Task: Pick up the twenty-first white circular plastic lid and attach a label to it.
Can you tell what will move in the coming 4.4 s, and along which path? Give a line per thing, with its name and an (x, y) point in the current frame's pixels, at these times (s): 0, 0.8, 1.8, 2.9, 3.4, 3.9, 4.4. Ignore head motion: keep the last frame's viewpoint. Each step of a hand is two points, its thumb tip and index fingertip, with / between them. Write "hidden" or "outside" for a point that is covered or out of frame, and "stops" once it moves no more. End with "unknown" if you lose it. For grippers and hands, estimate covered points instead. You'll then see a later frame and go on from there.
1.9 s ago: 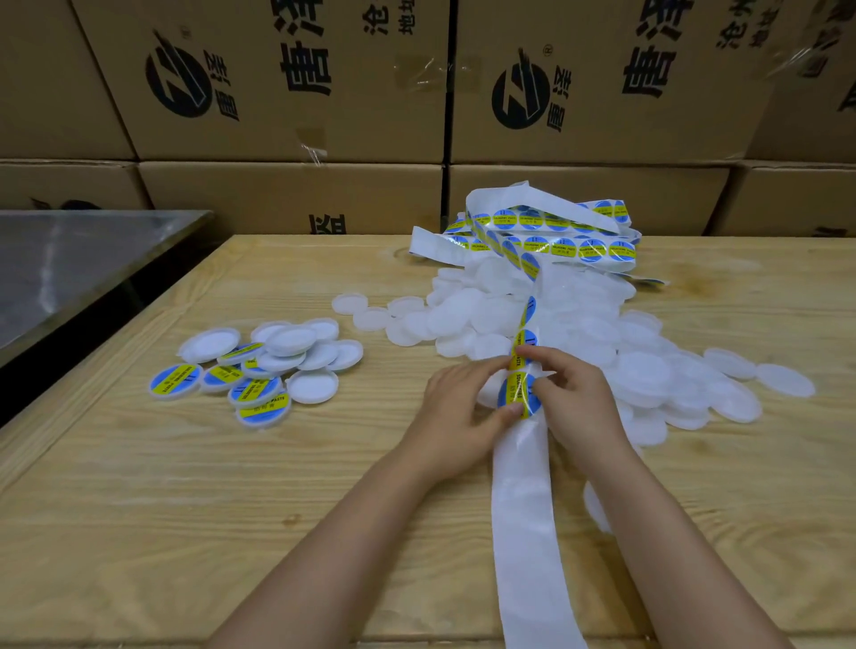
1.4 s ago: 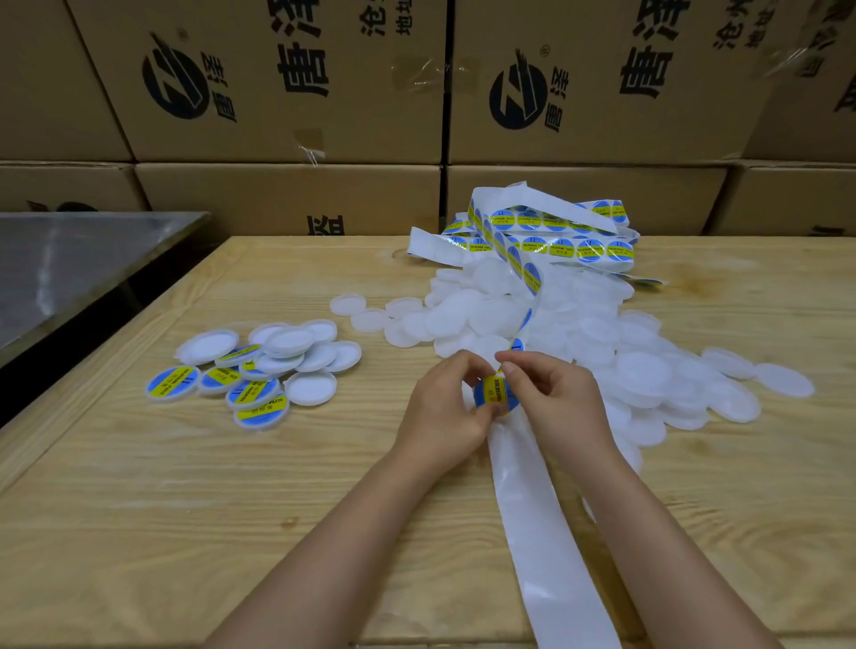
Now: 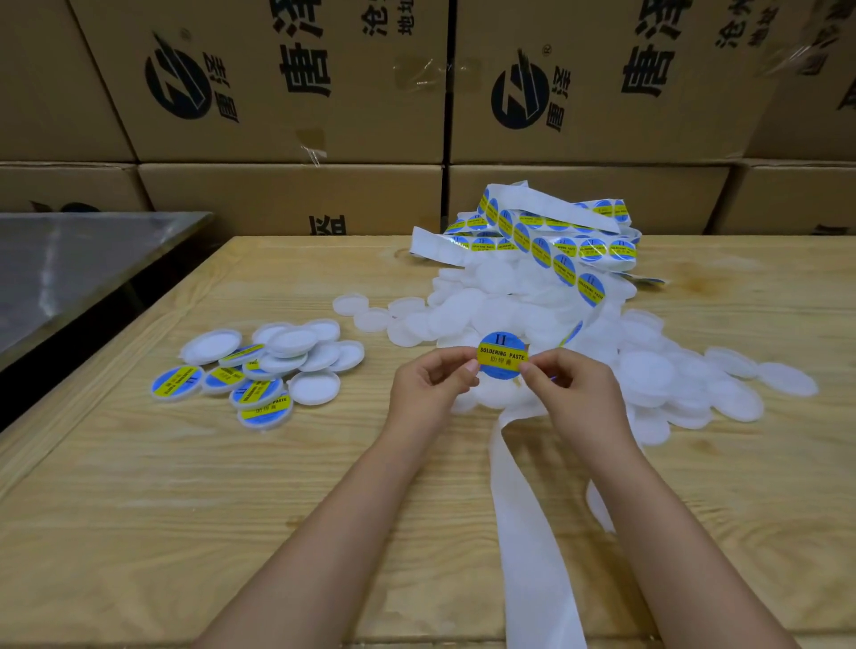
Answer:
white round plastic lid: (463, 401) (467, 361) (494, 362) (492, 370) (483, 360) (495, 364) (496, 366)
round blue and yellow label: (502, 355) (526, 316) (541, 306) (551, 299) (510, 343) (496, 362) (496, 365)
left hand: (476, 364)/(480, 349) (486, 387)/(465, 326) (475, 369)/(482, 358) (469, 358)/(487, 352) (463, 359)/(480, 339) (473, 362)/(490, 345) (475, 359)/(492, 346)
right hand: (520, 364)/(519, 371) (508, 360)/(529, 335) (512, 360)/(542, 326) (510, 364)/(545, 316) (528, 343)/(523, 357) (515, 353)/(512, 367) (513, 359)/(513, 370)

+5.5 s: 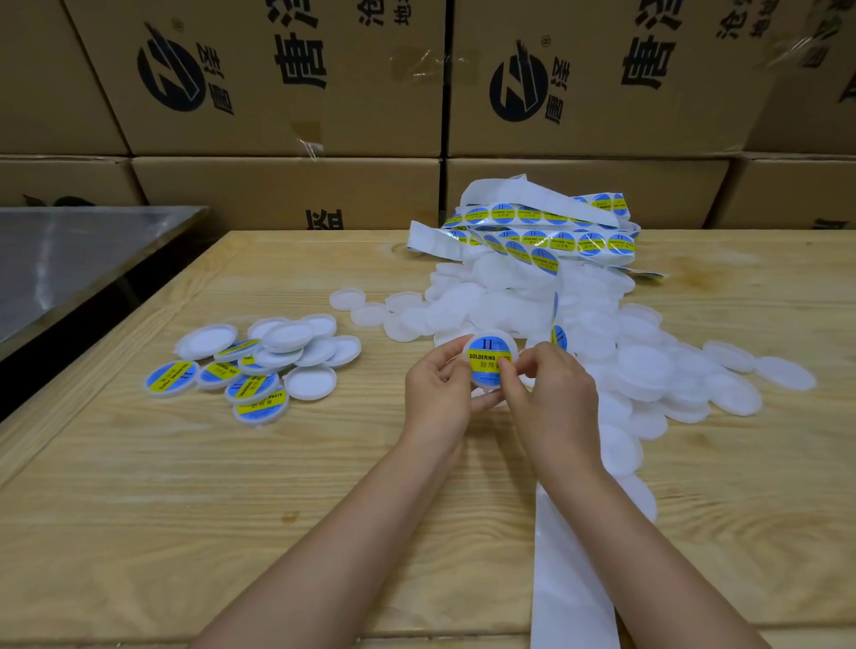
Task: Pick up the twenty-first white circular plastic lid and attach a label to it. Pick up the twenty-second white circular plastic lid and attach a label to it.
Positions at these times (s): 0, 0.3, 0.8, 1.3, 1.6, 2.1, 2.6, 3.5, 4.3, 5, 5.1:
long white backing strip with round labels: (562, 321) (562, 321) (562, 321) (562, 321) (562, 321) (562, 321) (554, 382) (516, 398) (522, 418) (522, 378) (528, 377)
white round plastic lid: (490, 360) (488, 359) (514, 364) (477, 355) (495, 363) (485, 351) (285, 331) (285, 338) stops
round blue and yellow label: (490, 360) (487, 359) (513, 364) (477, 355) (496, 363) (487, 350) hidden hidden hidden hidden hidden
round blue and yellow label: hidden hidden hidden hidden hidden hidden (558, 350) (511, 366) (500, 395) (519, 399) (524, 398)
round blue and yellow label: hidden hidden hidden hidden hidden hidden hidden hidden (537, 322) (539, 306) (545, 301)
left hand: (466, 359)/(477, 341) (468, 358)/(481, 344) (491, 364)/(505, 346) (458, 355)/(469, 337) (475, 359)/(489, 343) (464, 344)/(479, 331) (294, 327)/(292, 321) (500, 363)/(493, 324) (512, 393)/(507, 375) (511, 389)/(501, 385) (513, 388)/(505, 388)
right hand: (503, 358)/(514, 369) (502, 355)/(534, 334) (515, 331)/(538, 358) (472, 367)/(494, 355) (516, 344)/(519, 364) (486, 344)/(516, 346) (567, 345)/(588, 328) (521, 371)/(503, 364) (502, 345)/(508, 384) (531, 346)/(529, 367) (543, 345)/(542, 361)

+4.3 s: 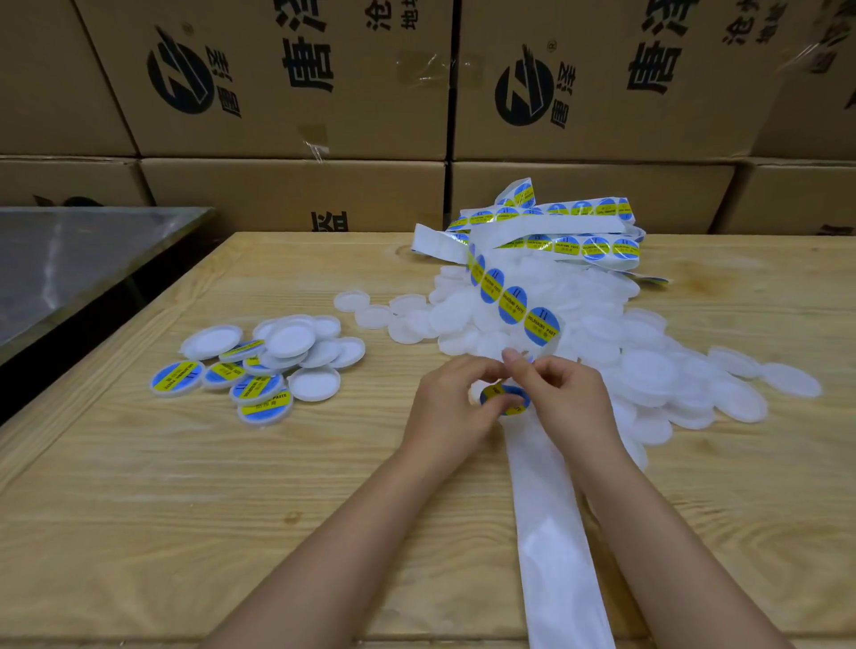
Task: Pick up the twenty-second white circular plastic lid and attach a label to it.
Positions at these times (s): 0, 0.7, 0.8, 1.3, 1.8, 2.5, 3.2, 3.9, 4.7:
long white backing strip with round labels: (527, 422) (526, 381) (533, 380) (560, 400) (582, 351) stops
white round plastic lid: (492, 392) (492, 392) (492, 392) (492, 392) (492, 392) (493, 388) (495, 362) (501, 370) (502, 373)
round blue and yellow label: (504, 399) (523, 403) (529, 402) (508, 370) (512, 351) (496, 323) (548, 313) (504, 369) (501, 372)
round blue and yellow label: hidden (533, 356) (541, 355) (576, 356) (584, 351) stops
round blue and yellow label: (542, 325) (544, 309) (550, 305) (568, 306) stops
left hand: (516, 396)/(511, 378) (515, 392)/(505, 388) (517, 392)/(509, 391) (489, 370)/(487, 376) (488, 366)/(482, 346) (485, 366)/(493, 361) (466, 357)/(483, 354) (476, 359)/(489, 359) (480, 363)/(486, 364)
right hand: (507, 348)/(513, 388) (535, 349)/(533, 371) (548, 349)/(547, 365) (565, 359)/(573, 321) (529, 350)/(528, 360) (497, 381)/(500, 333) (551, 332)/(561, 325) (521, 352)/(520, 380) (516, 357)/(521, 378)

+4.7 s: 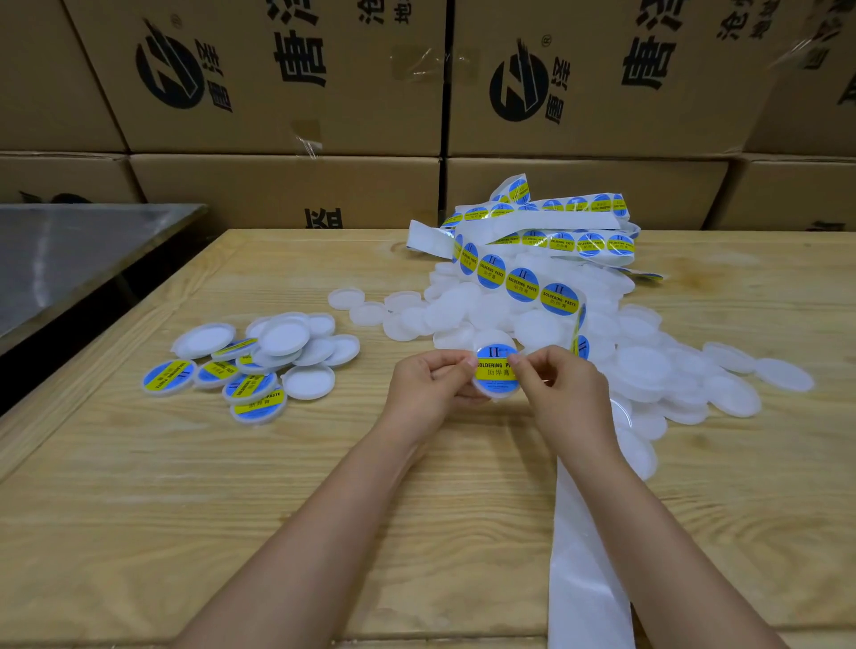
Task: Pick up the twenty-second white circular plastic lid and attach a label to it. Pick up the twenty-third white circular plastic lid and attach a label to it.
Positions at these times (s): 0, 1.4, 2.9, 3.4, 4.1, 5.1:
long white backing strip with round labels: (579, 345) (579, 345) (579, 345) (566, 380) (557, 387) (491, 410)
white round plastic lid: (496, 371) (500, 367) (487, 365) (313, 368) (309, 376) (309, 376)
round blue and yellow label: (580, 347) (580, 347) (580, 347) (576, 347) (560, 357) (496, 381)
round blue and yellow label: (559, 300) (559, 300) (559, 300) (559, 300) (553, 303) (500, 352)
left hand: (475, 360)/(481, 361) (470, 358)/(483, 357) (460, 348)/(475, 356) (358, 362)/(356, 360) (431, 361)/(429, 342) (503, 375)/(498, 358)
right hand: (511, 354)/(516, 375) (477, 360)/(513, 359) (508, 350)/(509, 357) (569, 353)/(591, 321) (570, 367)/(567, 317) (521, 351)/(499, 359)

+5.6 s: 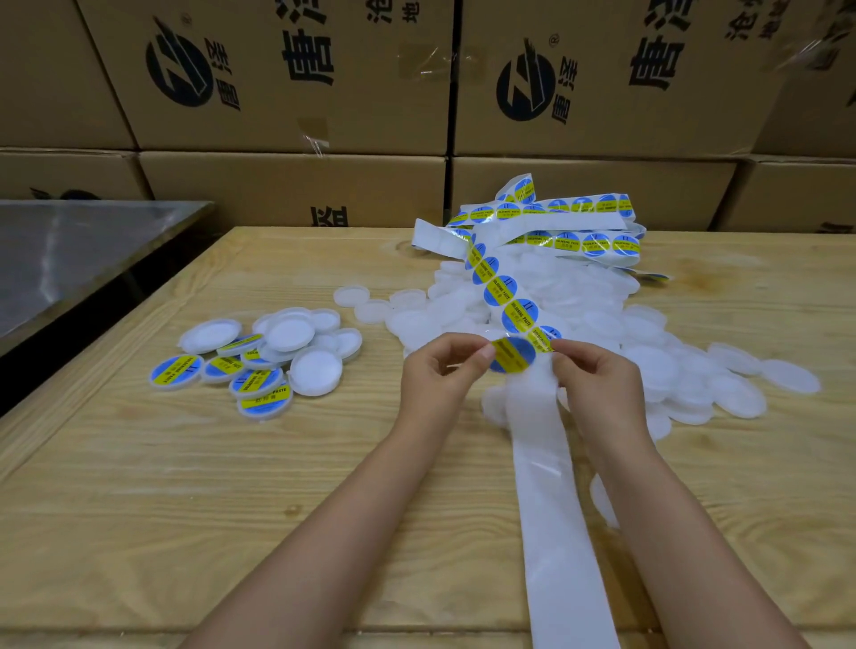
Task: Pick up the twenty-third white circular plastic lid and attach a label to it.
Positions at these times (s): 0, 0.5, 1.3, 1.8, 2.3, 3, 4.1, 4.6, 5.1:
long white backing strip with round labels: (532, 381) (536, 380) (524, 415) stops
white round plastic lid: (499, 405) (499, 405) (501, 404) (490, 363) (494, 363) (497, 364) (495, 367) (496, 361) (504, 364)
round blue and yellow label: (510, 355) (494, 335) (507, 338) (522, 314) (528, 303) (499, 361) (496, 366) (496, 361) (504, 364)
left hand: (489, 353)/(491, 348) (481, 351)/(476, 337) (521, 422)/(510, 394) (510, 386)/(481, 327) (470, 360)/(483, 351) (473, 358)/(486, 353) (476, 360)/(478, 356) (475, 356)/(483, 353) (481, 360)/(493, 354)
right hand: (556, 357)/(544, 342) (571, 378)/(545, 344) (523, 350)/(520, 355) (505, 358)/(525, 329) (511, 353)/(530, 323) (515, 348)/(512, 372) (512, 356)/(517, 372) (510, 348)/(526, 362) (523, 345)/(531, 358)

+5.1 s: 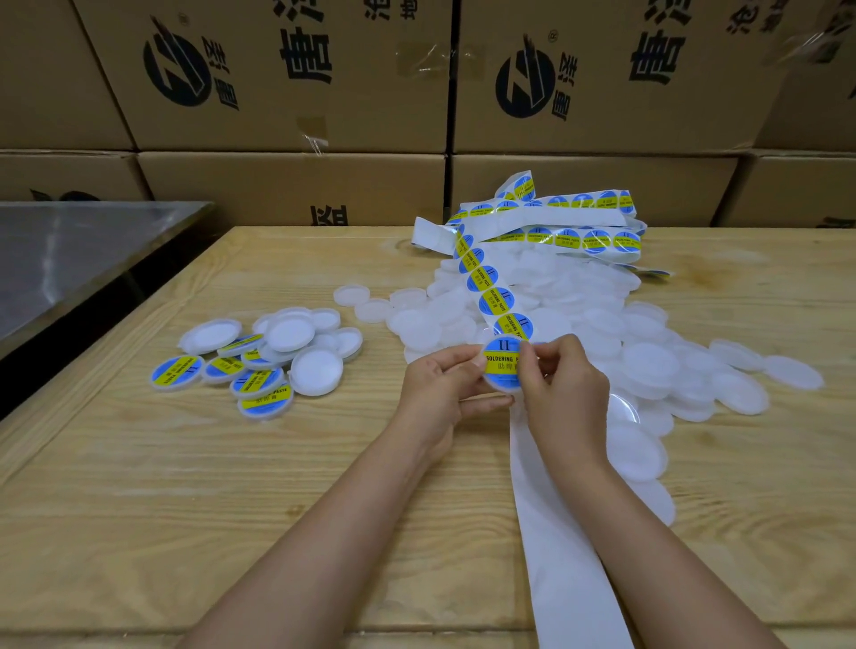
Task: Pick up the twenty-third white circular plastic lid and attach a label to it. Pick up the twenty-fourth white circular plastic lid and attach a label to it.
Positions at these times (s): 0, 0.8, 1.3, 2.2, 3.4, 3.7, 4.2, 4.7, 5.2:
long white backing strip with round labels: (522, 418) (522, 418) (522, 418) (522, 418) (510, 393) (515, 400) (502, 402) (490, 404) (507, 396)
white round plastic lid: (506, 363) (500, 352) (493, 349) (522, 361) (291, 339) stops
round blue and yellow label: (506, 363) (500, 353) (493, 349) (522, 361) hidden hidden hidden hidden hidden
round blue and yellow label: hidden hidden hidden (507, 334) (514, 367) (516, 373) (500, 373) (481, 378) (495, 369)
left hand: (482, 359)/(495, 352) (476, 352)/(488, 349) (466, 341)/(481, 341) (498, 362)/(504, 367) (325, 345)/(328, 343) (326, 344)/(326, 339) (487, 363)/(481, 336) (495, 386)/(481, 363) (475, 356)/(479, 359)
right hand: (525, 343)/(532, 356) (501, 344)/(518, 346) (482, 357)/(511, 346) (552, 320)/(550, 356) (517, 370)/(537, 341) (525, 379)/(530, 338) (508, 385)/(500, 331) (500, 354)/(491, 359) (525, 354)/(512, 358)

